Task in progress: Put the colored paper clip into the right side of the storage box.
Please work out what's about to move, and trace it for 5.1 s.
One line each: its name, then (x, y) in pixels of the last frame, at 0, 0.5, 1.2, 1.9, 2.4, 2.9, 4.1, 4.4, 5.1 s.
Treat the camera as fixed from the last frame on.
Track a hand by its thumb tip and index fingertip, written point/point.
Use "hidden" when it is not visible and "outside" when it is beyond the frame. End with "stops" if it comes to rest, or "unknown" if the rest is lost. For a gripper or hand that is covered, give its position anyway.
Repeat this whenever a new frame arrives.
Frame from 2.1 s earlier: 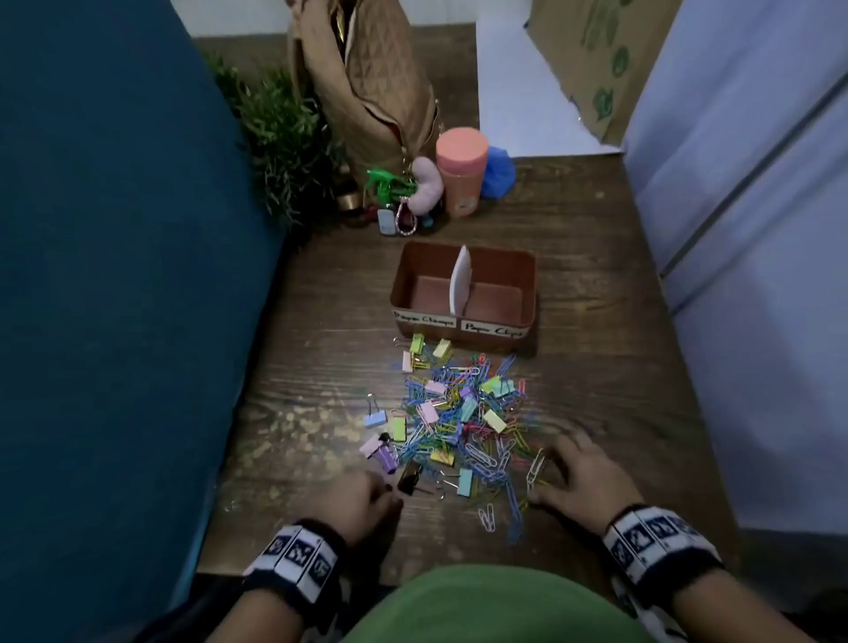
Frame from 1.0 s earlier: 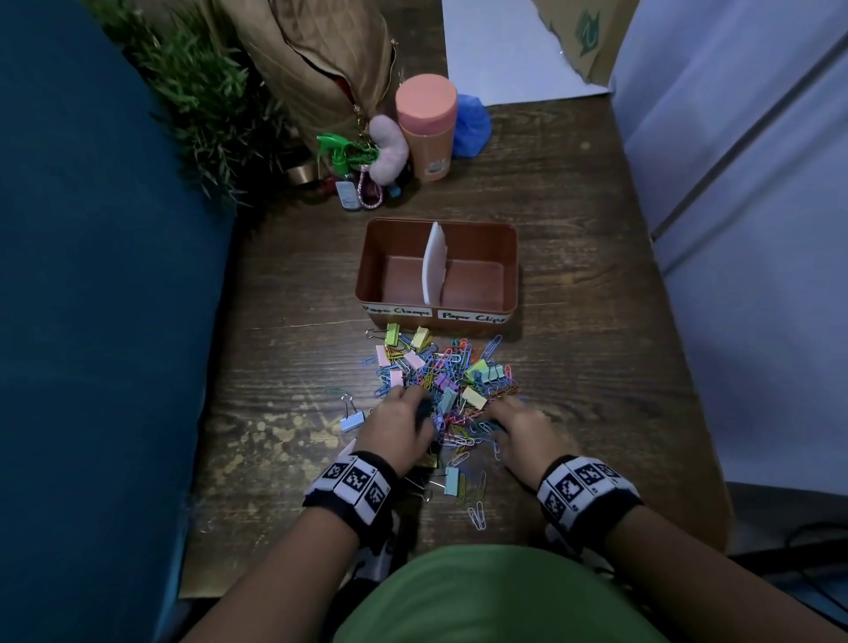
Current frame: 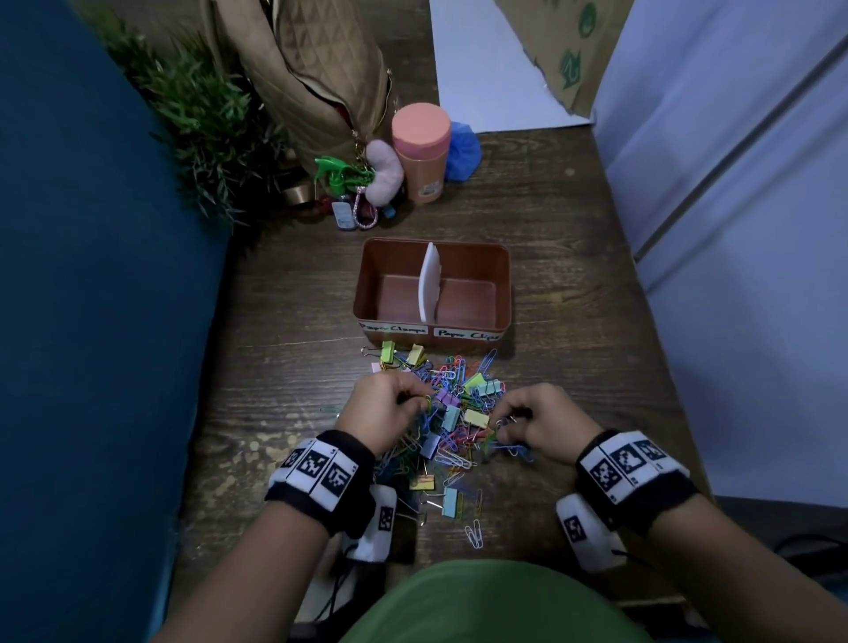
pale yellow binder clip: (476, 418) (476, 418) (476, 418) hidden hidden (375, 392) (318, 397) stops
bunch of colored paper clips: (432, 399) (462, 302) hidden hidden hidden hidden hidden hidden hidden
bunch of colored paper clips: (501, 437) (500, 353) (463, 304) (463, 304) (463, 304) (463, 304) (463, 304) (463, 304) hidden
blue and purple paper clips: hidden hidden hidden hidden hidden hidden hidden (464, 429) (487, 273)
left hand: (424, 399)/(431, 394) (458, 287)/(468, 270) (472, 419)/(456, 400) (506, 434)/(486, 399) (463, 403)/(481, 386) (367, 386)/(396, 376) (391, 407)/(400, 395) (403, 410)/(411, 392) (430, 389)/(437, 389)
right hand: (502, 439)/(497, 431) (494, 356)/(496, 348) (501, 342)/(494, 327) (518, 432)/(495, 398) (513, 420)/(509, 409) (451, 439)/(443, 400) (468, 438)/(445, 424) (478, 432)/(459, 423) (472, 294)/(472, 278)

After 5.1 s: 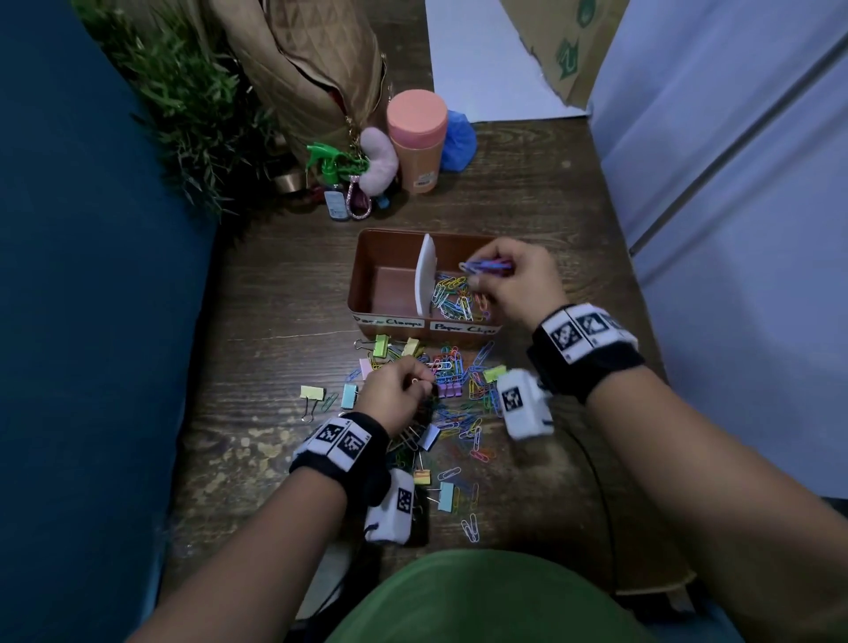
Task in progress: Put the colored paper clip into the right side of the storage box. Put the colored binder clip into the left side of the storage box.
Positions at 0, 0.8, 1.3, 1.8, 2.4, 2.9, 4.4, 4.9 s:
green and teal binder clips: (496, 374) (496, 374) (496, 374) (496, 374) (496, 374) hidden (543, 349) (551, 359)
bunch of colored paper clips: hidden hidden hidden (428, 390) (460, 277) hidden hidden hidden
blue paper clips: hidden hidden hidden hidden (458, 448) (457, 260) hidden hidden
left hand: (426, 384)/(433, 384) (428, 427)/(431, 396) (421, 422)/(425, 410) (421, 395)/(429, 392) (458, 281)/(461, 265) (419, 348)/(422, 345) (450, 424)/(458, 401) (462, 403)/(458, 383)
right hand: (470, 287)/(470, 271) (483, 447)/(457, 415) (473, 438)/(449, 422) (478, 459)/(450, 436) (476, 442)/(455, 437) (463, 268)/(458, 253) (540, 356)/(538, 344) (530, 391)/(526, 366)

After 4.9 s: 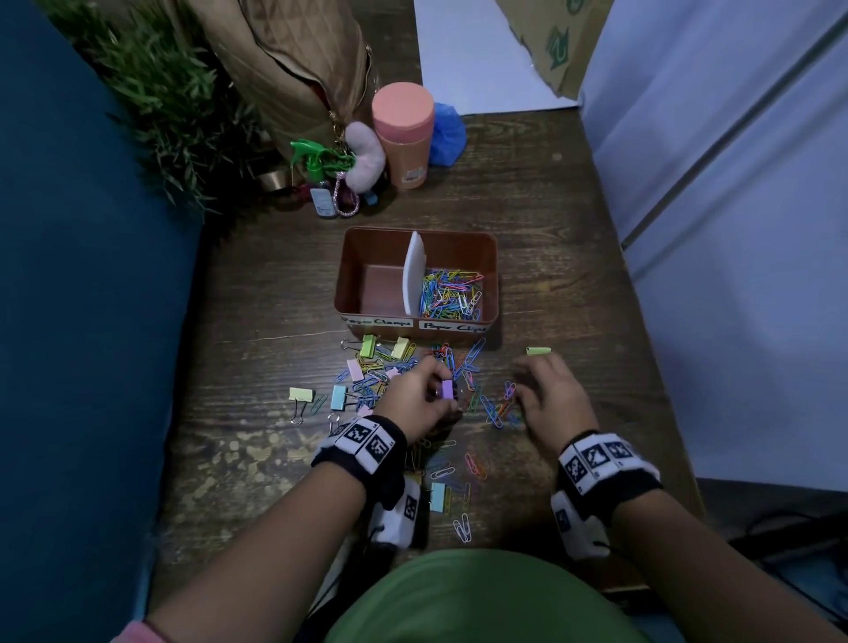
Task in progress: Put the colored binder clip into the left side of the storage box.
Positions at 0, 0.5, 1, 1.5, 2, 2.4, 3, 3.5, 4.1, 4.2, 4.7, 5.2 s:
purple binder clip: (447, 388) (464, 391) (453, 381) (348, 354) (323, 357) stops
bunch of blue paper clips: hidden hidden hidden hidden hidden (475, 402) (483, 413) (470, 270) hidden hidden hidden hidden
bunch of colored paper clips: hidden hidden hidden hidden hidden hidden (462, 405) (455, 362) (445, 299) (452, 275) hidden hidden
left hand: (453, 403)/(449, 382) (458, 395)/(463, 383) (443, 389)/(444, 384) (354, 361)/(341, 362) (404, 389)/(406, 379) (439, 404)/(447, 362) (450, 413)/(455, 388) (435, 401)/(442, 398) (450, 311)/(453, 302) (455, 285)/(458, 274) (431, 412)/(424, 403) (443, 500)/(449, 457)
right hand: (522, 389)/(517, 364) (464, 419)/(462, 389) (489, 409)/(484, 391) (496, 432)/(487, 384) (477, 384)/(434, 350) (490, 410)/(470, 361) (495, 418)/(483, 408) (467, 281)/(467, 265) (504, 436)/(486, 390) (497, 422)/(472, 390) (464, 526)/(444, 424) (469, 446)/(457, 406)

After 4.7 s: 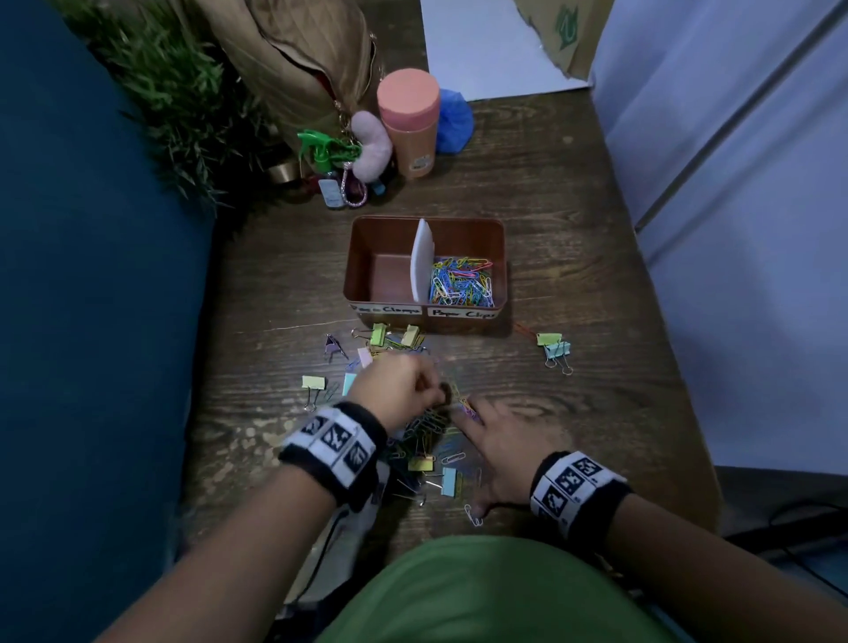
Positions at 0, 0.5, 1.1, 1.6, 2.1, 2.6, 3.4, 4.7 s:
light teal binder clip: (448, 481) (451, 470) (387, 434) (337, 406) stops
bunch of colored paper clips: hidden hidden hidden hidden (460, 412) (479, 415) (482, 273) hidden
bunch of pale paper clips: hidden hidden hidden hidden hidden hidden (481, 398) (483, 264)
left hand: (441, 398)/(433, 390) (453, 484)/(459, 443) (419, 408)/(422, 410) (352, 415)/(338, 397) (444, 429)/(440, 393) (468, 497)/(463, 399) (456, 401)/(458, 396) (470, 267)/(465, 258)
right hand: (475, 510)/(454, 411) (479, 432)/(467, 392) (446, 466)/(429, 385) (465, 410)/(446, 397) (482, 428)/(457, 405) (484, 425)/(473, 397) (482, 280)/(482, 274) (447, 436)/(427, 396)

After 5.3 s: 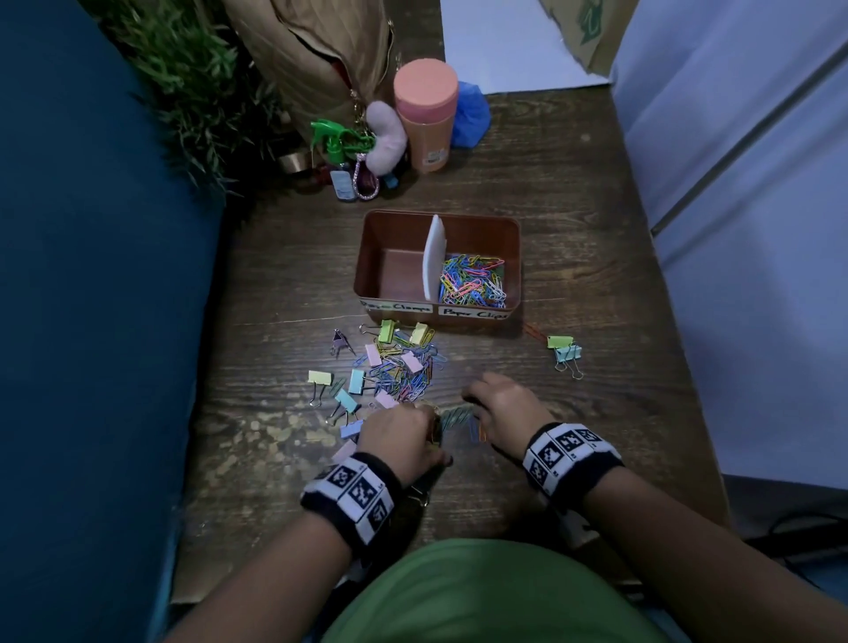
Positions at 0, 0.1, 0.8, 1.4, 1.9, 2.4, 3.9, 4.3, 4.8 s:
yellow binder clip: (435, 448) (437, 448) (383, 410) (338, 377) (325, 393) stops
pink binder clip: (386, 399) (386, 399) (386, 399) (386, 399) (436, 401) (448, 402) (475, 436) (493, 422) (515, 405)
pink binder clip: (412, 362) (412, 362) (412, 362) (412, 362) (412, 362) (412, 362) hidden hidden (405, 379)
left hand: (449, 455)/(425, 427) (441, 451)/(427, 423) (452, 423)/(447, 396) (342, 379)/(339, 375) (434, 422)/(428, 385) (452, 416)/(447, 383) (470, 447)/(482, 425) (464, 431)/(459, 418) (412, 384)/(419, 375)
right hand: (479, 408)/(466, 398) (477, 409)/(465, 397) (476, 400)/(439, 383) (458, 397)/(410, 372) (471, 388)/(430, 358) (446, 369)/(440, 358) (498, 407)/(468, 367) (494, 400)/(449, 370) (489, 398)/(446, 365)

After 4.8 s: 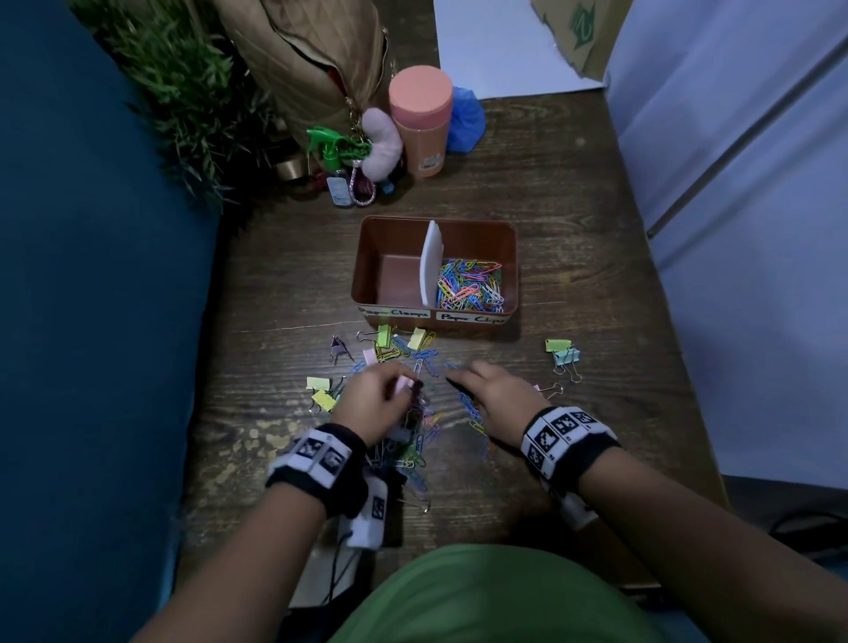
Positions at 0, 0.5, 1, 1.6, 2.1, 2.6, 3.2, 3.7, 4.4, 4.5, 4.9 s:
pink binder clip: (514, 409) (536, 392) (536, 392) (536, 392) (536, 392) (536, 392) (536, 392) (536, 392) hidden hidden hidden
pink binder clip: (403, 384) (320, 332) (310, 331) stops
pink binder clip: (370, 357) (370, 357) (368, 360) (367, 364) (396, 363) (359, 360) (329, 361) stops
bunch of colored paper clips: hidden hidden hidden hidden hidden hidden hidden (479, 414) (496, 408) (500, 380) (478, 273)
bunch of blue and white paper clips: hidden hidden hidden hidden hidden hidden hidden (454, 412) (453, 411) (448, 406) (452, 375)
left hand: (410, 389)/(417, 380) (332, 336)/(328, 313) (379, 376)/(385, 358) (369, 381)/(373, 358) (392, 382)/(396, 353) (360, 372)/(362, 357) (371, 397)/(369, 386) (437, 443)/(444, 392) (435, 405)/(446, 395) (431, 402)/(442, 390) (435, 377)/(444, 363)
right hand: (488, 403)/(444, 370) (467, 403)/(424, 371) (424, 382)/(388, 355) (440, 378)/(399, 347) (416, 378)/(412, 348) (454, 392)/(447, 387) (440, 410)/(402, 397) (491, 442)/(478, 382) (496, 403)/(488, 399) (491, 380)/(487, 371) (473, 273)/(470, 252)

